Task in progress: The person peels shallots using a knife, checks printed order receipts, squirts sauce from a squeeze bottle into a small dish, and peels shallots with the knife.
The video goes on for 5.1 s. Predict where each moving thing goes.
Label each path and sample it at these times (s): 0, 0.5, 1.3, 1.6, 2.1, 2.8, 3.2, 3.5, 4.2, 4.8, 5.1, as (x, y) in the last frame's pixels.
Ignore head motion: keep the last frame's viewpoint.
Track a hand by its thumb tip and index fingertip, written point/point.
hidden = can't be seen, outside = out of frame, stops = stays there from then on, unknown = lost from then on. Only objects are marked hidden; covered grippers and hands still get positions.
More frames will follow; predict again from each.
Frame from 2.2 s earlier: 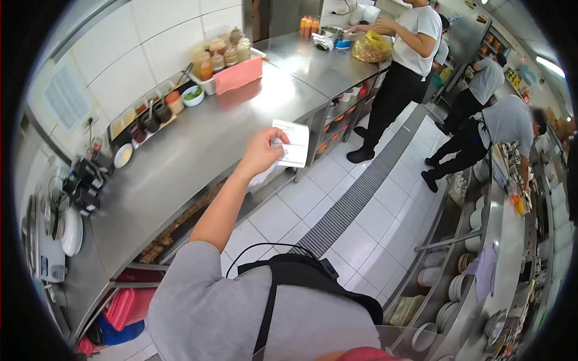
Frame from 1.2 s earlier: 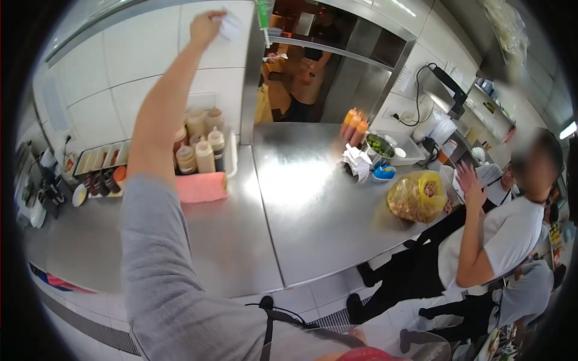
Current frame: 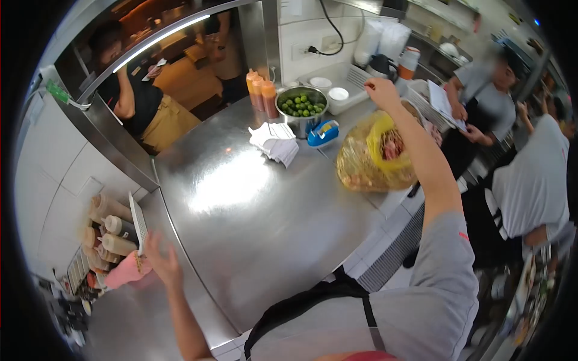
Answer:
small white sauce dish: (339, 94) (334, 93) (161, 262) (158, 260) (158, 260) (164, 244) (163, 230) (161, 223) stops
squeeze bottle of gray-brown sauce: (108, 207) (108, 207) (108, 207) (106, 204) (103, 202) (189, 229) (186, 210) (185, 204) (103, 184) (106, 204) (108, 206)
left hand: (166, 243)/(154, 231) (239, 304)/(227, 301) (180, 329)/(175, 327) (175, 326)/(172, 324) (173, 323)/(172, 321) (161, 248)/(164, 241) (159, 235)/(162, 228) (156, 229)/(159, 223) (178, 251)/(178, 248) (183, 248)/(181, 243) (184, 254)/(180, 247)
right hand: (368, 89)/(366, 85) (332, 96)/(334, 93) (161, 258)/(153, 252) (108, 210)/(111, 193) (95, 197)/(93, 171) (195, 237)/(172, 220) (183, 212)/(167, 209) (180, 206)/(165, 202) (93, 200)/(101, 167) (103, 219)/(106, 201) (228, 270)/(228, 264)

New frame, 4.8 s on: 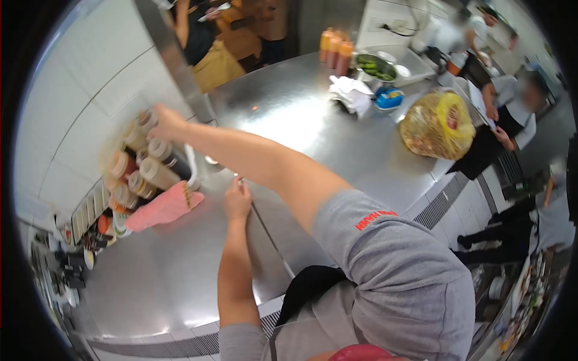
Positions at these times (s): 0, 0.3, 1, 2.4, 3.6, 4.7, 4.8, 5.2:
left hand: (245, 183)/(242, 178) (244, 190)/(240, 182) (478, 186)/(479, 181) (460, 114)/(458, 111) (454, 114)/(448, 109) (454, 113)/(455, 107) (457, 111)/(456, 105) (453, 111)/(451, 108)
right hand: (150, 137)/(157, 118) (327, 197)/(324, 193) (480, 208)/(477, 206) (461, 112)/(461, 112) (461, 117)/(454, 114) stops

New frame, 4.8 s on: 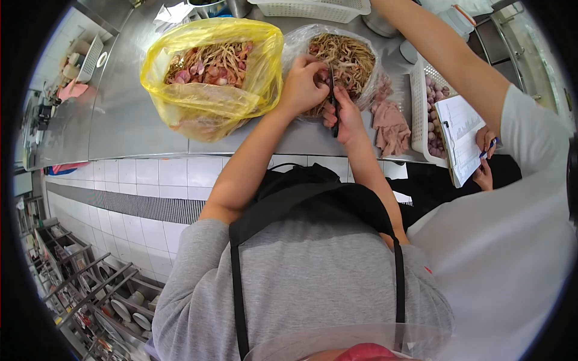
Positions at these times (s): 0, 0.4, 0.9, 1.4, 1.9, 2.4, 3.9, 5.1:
black-handled paring knife: (334, 101) (335, 100) (353, 95) (202, 86) (193, 79) (199, 75) (188, 75) (199, 76)
small purple shallot: (322, 77) (324, 74) (340, 71) (177, 54) (181, 71) (173, 60) (178, 54) (170, 51)
left hand: (319, 73)/(325, 61) (323, 74)/(323, 65) (335, 75)/(338, 55) (171, 59)/(179, 43) (183, 72)/(180, 53) (166, 66)/(174, 47) (173, 58)/(179, 43) (163, 53)/(174, 37)
right hand: (336, 85)/(332, 82) (340, 87)/(333, 82) (360, 68)/(345, 63) (192, 74)/(193, 49) (191, 62)/(188, 68) (199, 57)/(198, 65) (183, 68)/(188, 45) (192, 63)/(196, 39)

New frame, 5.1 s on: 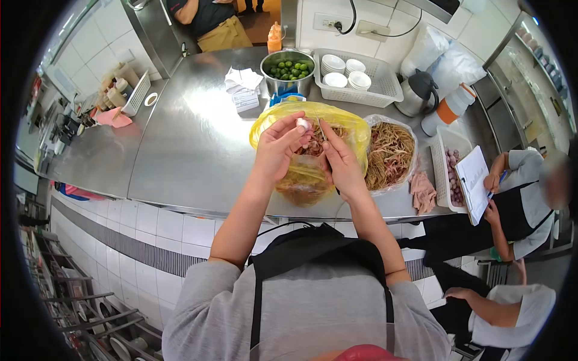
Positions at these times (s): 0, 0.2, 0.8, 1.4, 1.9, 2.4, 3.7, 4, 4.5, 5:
black-handled paring knife: (327, 152) (323, 151) (336, 154) (318, 144) (332, 142) (317, 138) (320, 139) (327, 141) (341, 142) (326, 143)
right hand: (325, 141)/(322, 121) (325, 142)/(319, 124) (335, 138)/(332, 118) (318, 141)/(312, 119) (329, 137)/(325, 118) (317, 137)/(314, 116) (320, 137)/(316, 117) (328, 133)/(322, 116) (341, 134)/(335, 118) (327, 141)/(322, 122)

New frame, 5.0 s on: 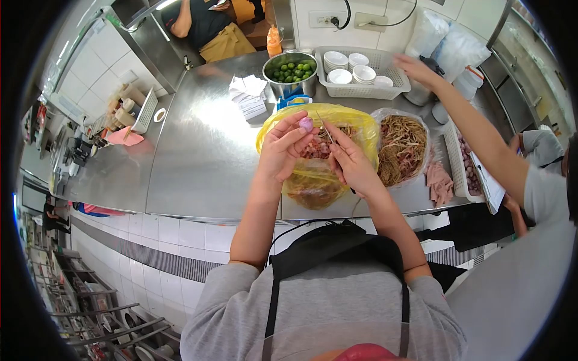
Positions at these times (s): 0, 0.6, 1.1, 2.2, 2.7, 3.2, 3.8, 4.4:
black-handled paring knife: (332, 144) (328, 147) (330, 145) (344, 137) (335, 154) (338, 135) (424, 185) (429, 175)
small purple shallot: (306, 125) (311, 128) (311, 128) (297, 131) (287, 144) (313, 162) hidden hidden
left hand: (302, 125)/(305, 111) (311, 130)/(308, 116) (308, 128)/(308, 115) (300, 133)/(300, 120) (290, 144)/(286, 132) (318, 164)/(316, 144) (473, 114)/(474, 103) (411, 168)/(414, 162)
right hand: (333, 143)/(326, 124) (328, 143)/(320, 123) (331, 142)/(323, 123) (338, 140)/(332, 121) (320, 166)/(333, 162) (340, 144)/(344, 137) (418, 188)/(418, 188) (424, 174)/(424, 177)

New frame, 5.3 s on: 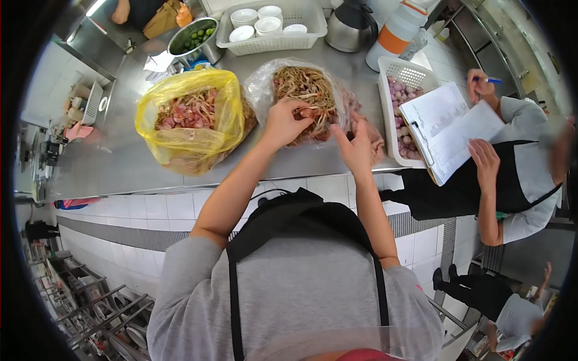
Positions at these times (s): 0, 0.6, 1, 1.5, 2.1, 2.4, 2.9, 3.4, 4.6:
black-handled paring knife: (350, 134) (315, 143) (316, 127) (324, 123) (224, 125) (187, 126) (166, 129) (183, 126) (175, 121)
small reddish-purple shallot: (306, 113) (303, 112) (303, 106) (293, 92) (201, 104) (173, 115) (156, 111) stops
left hand: (310, 118)/(308, 105) (303, 116)/(305, 103) (302, 109)/(301, 98) (284, 91)/(290, 83) (202, 110)/(197, 93) (171, 118)/(171, 103) (152, 119)/(154, 102) (147, 119)/(153, 101) (146, 117)/(156, 100)
right hand: (338, 125)/(347, 115) (314, 113)/(310, 114) (319, 109)/(316, 113) (328, 105)/(322, 107) (215, 117)/(208, 100) (181, 112)/(178, 116) (163, 113)/(160, 116) (173, 121)/(182, 100) (167, 112)/(172, 95)

